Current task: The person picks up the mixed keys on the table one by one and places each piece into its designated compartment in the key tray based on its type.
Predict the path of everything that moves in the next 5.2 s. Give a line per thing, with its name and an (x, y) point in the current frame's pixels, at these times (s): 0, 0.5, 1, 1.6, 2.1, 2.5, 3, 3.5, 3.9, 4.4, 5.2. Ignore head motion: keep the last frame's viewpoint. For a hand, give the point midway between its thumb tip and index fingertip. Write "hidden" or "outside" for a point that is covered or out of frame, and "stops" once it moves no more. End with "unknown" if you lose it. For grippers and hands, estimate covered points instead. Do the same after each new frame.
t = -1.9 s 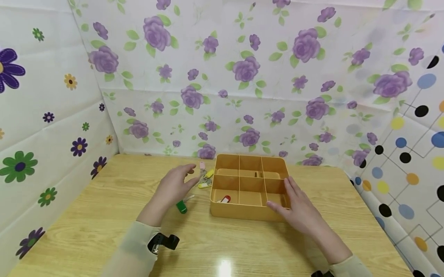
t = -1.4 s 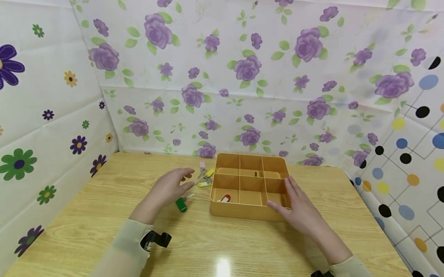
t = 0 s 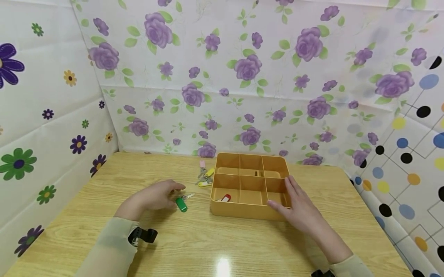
key with green tag: (182, 203) (181, 203) (186, 198) (186, 196) (187, 196) (188, 196) (190, 195) (189, 186) (193, 176) (206, 163) (249, 157)
left hand: (180, 196) (181, 198) (183, 196) (183, 195) (182, 194) (182, 195) (183, 193) (183, 186) (185, 178) (199, 166) (239, 159)

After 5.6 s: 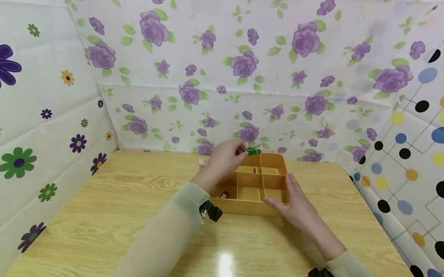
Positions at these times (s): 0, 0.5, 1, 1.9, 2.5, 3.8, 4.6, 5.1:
key with green tag: (254, 152) (260, 148) (267, 150) (272, 156) (271, 173) stops
left hand: (244, 153) (251, 150) (257, 153) (260, 157) (264, 153) (221, 153) (201, 156) (199, 164)

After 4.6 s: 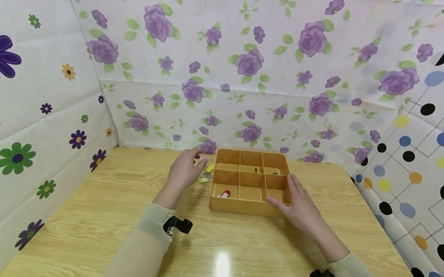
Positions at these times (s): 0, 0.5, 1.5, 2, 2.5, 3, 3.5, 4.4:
key with yellow tag and white label: (204, 180) (204, 180) (204, 180) (204, 180) (204, 179) (204, 178) (203, 173) (205, 163)
left hand: (204, 155) (201, 163) (200, 179) (200, 180) (198, 181) (197, 181) (197, 174) (198, 164)

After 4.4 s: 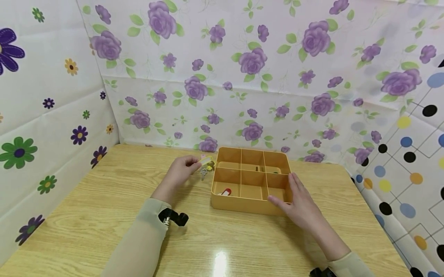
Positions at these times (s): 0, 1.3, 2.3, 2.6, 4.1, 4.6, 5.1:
key with yellow tag and white label: (206, 161) (207, 155) (207, 154) (209, 153) (211, 150) (214, 147) (222, 148)
left hand: (199, 162) (200, 158) (201, 156) (202, 156) (204, 153) (207, 150) (215, 150)

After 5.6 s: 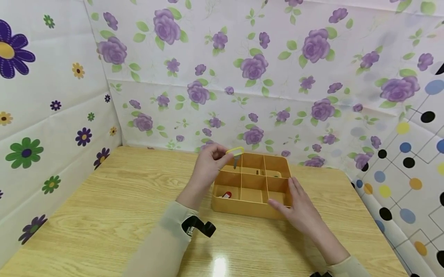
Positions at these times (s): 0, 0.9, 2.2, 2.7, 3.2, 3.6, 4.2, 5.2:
key with yellow tag and white label: (236, 152) (253, 168) (254, 195) stops
left hand: (230, 155) (246, 167) (229, 151) (213, 148) (206, 155) (205, 162) (205, 168) (204, 172)

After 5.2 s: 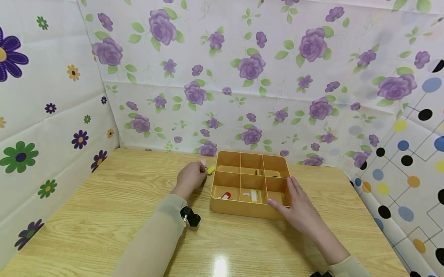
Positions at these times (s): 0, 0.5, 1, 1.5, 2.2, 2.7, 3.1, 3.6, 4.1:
key with yellow tag: (210, 170) (210, 171) (209, 170) (205, 172) (203, 172) (203, 161) (206, 153) (211, 150) (213, 150)
left hand: (203, 173) (204, 173) (203, 171) (199, 168) (196, 171) (197, 164) (199, 158) (206, 157) (208, 156)

